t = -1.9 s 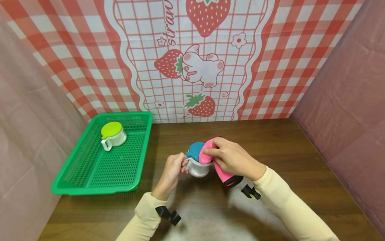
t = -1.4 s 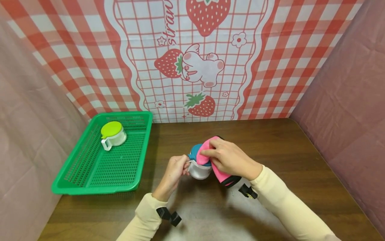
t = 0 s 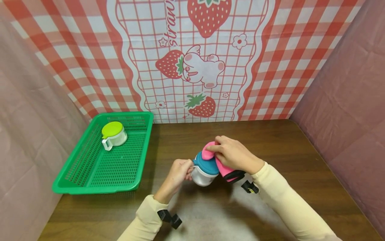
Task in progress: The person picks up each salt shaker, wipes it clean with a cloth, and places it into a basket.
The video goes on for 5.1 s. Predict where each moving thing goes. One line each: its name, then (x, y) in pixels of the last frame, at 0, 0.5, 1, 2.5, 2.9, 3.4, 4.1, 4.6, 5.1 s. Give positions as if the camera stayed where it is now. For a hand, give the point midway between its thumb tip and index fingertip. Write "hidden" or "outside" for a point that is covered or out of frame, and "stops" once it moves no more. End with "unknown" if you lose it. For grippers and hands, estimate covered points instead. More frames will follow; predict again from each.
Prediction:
blue-lidded salt shaker: (205, 169) (204, 167) (202, 165) (198, 166) (199, 167) (202, 168) (204, 169) (201, 167) (196, 165)
pink cloth with black edge: (222, 164) (224, 165) (226, 167) (217, 169) (216, 168) (216, 168) (222, 167) (225, 170) (223, 173)
left hand: (194, 169) (192, 167) (191, 165) (190, 165) (191, 167) (192, 168) (193, 169) (189, 167) (187, 165)
right hand: (214, 151) (217, 152) (218, 154) (208, 159) (208, 158) (208, 157) (215, 155) (218, 157) (215, 162)

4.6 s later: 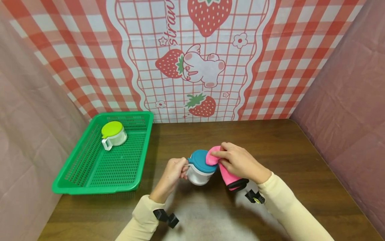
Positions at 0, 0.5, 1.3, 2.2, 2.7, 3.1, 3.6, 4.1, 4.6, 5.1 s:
blue-lidded salt shaker: (202, 167) (196, 165) (193, 162) (193, 162) (193, 161) (192, 161) (192, 159) (190, 156) (186, 151) (180, 146)
pink cloth with black edge: (226, 170) (224, 173) (219, 171) (223, 170) (222, 165) (222, 164) (227, 163) (229, 163) (233, 162) (240, 161)
right hand: (218, 157) (215, 162) (214, 162) (220, 155) (224, 154) (226, 151) (226, 151) (227, 151) (231, 149) (239, 147)

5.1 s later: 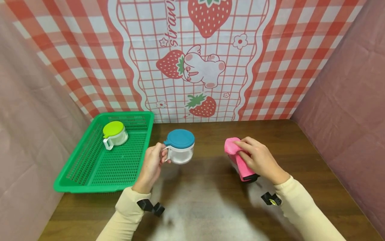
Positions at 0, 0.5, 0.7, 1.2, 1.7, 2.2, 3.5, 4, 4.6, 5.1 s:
blue-lidded salt shaker: (180, 146) (170, 139) (164, 135) (154, 128) (146, 124) (138, 118) (128, 120) (132, 123) (135, 126) (137, 128)
pink cloth with black edge: (239, 161) (245, 161) (246, 161) (249, 161) (253, 161) (255, 161) (257, 161) stops
left hand: (168, 150) (157, 142) (153, 137) (142, 131) (134, 127) (126, 122) (122, 120) (126, 123) (131, 124) (133, 126)
right hand: (239, 147) (244, 147) (246, 147) (249, 147) (253, 147) (255, 146) (256, 146) stops

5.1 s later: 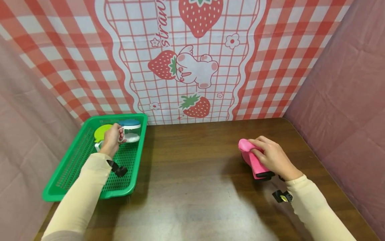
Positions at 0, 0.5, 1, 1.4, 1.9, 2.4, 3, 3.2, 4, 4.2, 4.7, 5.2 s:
pink cloth with black edge: (254, 160) (254, 161) (255, 162) (254, 163) (255, 164) (253, 168) (246, 172) stops
left hand: (126, 129) (127, 130) (127, 131) (128, 131) (129, 134) (130, 137) (130, 139) stops
right hand: (253, 146) (251, 146) (252, 148) (251, 148) (252, 150) (249, 154) (240, 159) (238, 161) (234, 166) (235, 166) (238, 168) (241, 167)

